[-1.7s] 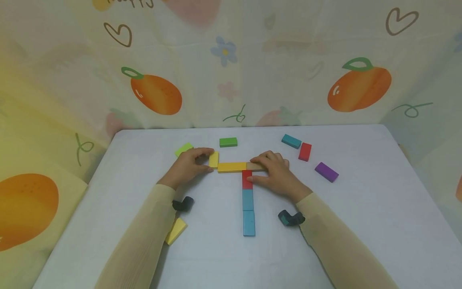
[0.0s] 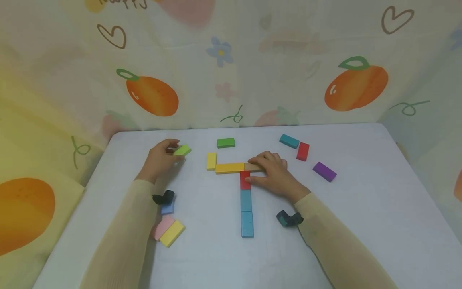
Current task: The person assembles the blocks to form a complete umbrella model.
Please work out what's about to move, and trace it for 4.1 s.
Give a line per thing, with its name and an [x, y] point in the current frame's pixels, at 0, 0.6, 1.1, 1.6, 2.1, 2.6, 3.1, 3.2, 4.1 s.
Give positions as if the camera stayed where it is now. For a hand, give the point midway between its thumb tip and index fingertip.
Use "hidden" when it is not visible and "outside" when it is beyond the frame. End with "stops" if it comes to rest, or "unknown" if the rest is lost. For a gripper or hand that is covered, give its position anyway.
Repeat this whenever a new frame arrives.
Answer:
light green block: [183, 151] [188, 148] [205, 144] [217, 144] [222, 143] stops
left hand: [178, 149] [181, 148] [198, 144] [211, 146] [218, 145] stops

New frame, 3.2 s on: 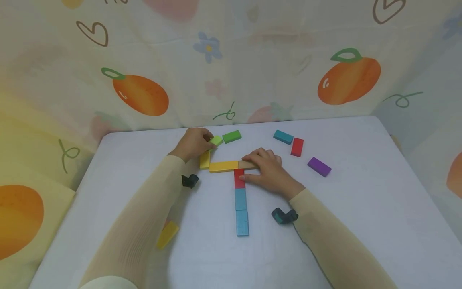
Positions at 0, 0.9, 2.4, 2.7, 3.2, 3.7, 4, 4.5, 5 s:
left hand: [211, 144] [210, 144] [229, 138] stops

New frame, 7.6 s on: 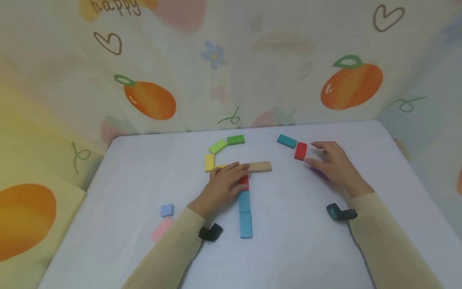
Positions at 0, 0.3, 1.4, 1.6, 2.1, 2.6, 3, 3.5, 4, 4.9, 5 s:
red block: [300, 151] [300, 151] [285, 159] [281, 160] [275, 159] stops
right hand: [303, 153] [297, 151] [283, 159] [278, 160] [273, 159] [272, 159] [271, 159] [271, 159] [275, 152] [299, 145] [293, 144]

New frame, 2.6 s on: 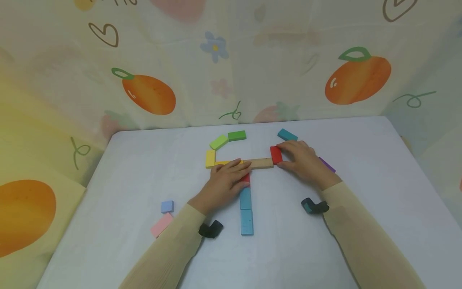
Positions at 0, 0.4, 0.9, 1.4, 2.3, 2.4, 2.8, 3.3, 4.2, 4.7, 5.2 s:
teal block: [287, 136] [287, 136] [287, 136] [287, 136] [287, 136] [287, 136] [287, 136] [287, 136] [268, 136] [264, 137] [263, 138]
right hand: [273, 155] [273, 155] [273, 155] [277, 148] [301, 141] [296, 140] [284, 136] [285, 138] [267, 136] [263, 138] [263, 138]

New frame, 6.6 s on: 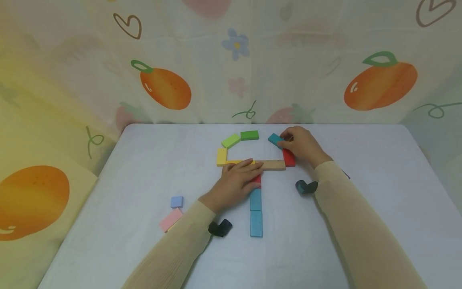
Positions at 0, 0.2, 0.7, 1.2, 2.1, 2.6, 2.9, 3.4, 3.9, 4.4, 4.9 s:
purple block: [346, 174] [346, 174] [346, 174] [346, 174] [346, 174] [335, 173] [336, 172] [333, 168] [322, 155] [297, 138] [275, 130]
right hand: [275, 141] [275, 141] [275, 141] [281, 135] [316, 155] [327, 167] [330, 170] [327, 168] [319, 156] [298, 140] [277, 134]

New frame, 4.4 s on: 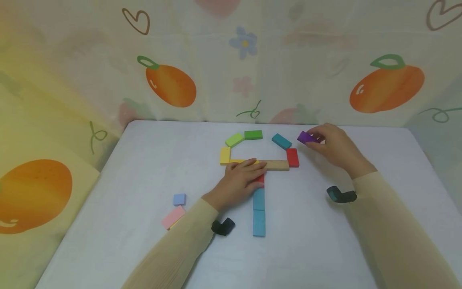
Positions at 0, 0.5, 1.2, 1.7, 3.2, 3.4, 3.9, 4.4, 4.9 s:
green block: [253, 135] [253, 135] [253, 135] [253, 135] [251, 134] [251, 133] [250, 133] [242, 134] [242, 134]
purple block: [308, 138] [285, 130] [266, 124] [261, 126] [255, 121] stops
right hand: [302, 141] [281, 134] [267, 129] [264, 129] [251, 135] [251, 135] [250, 134] [234, 139] [233, 139]

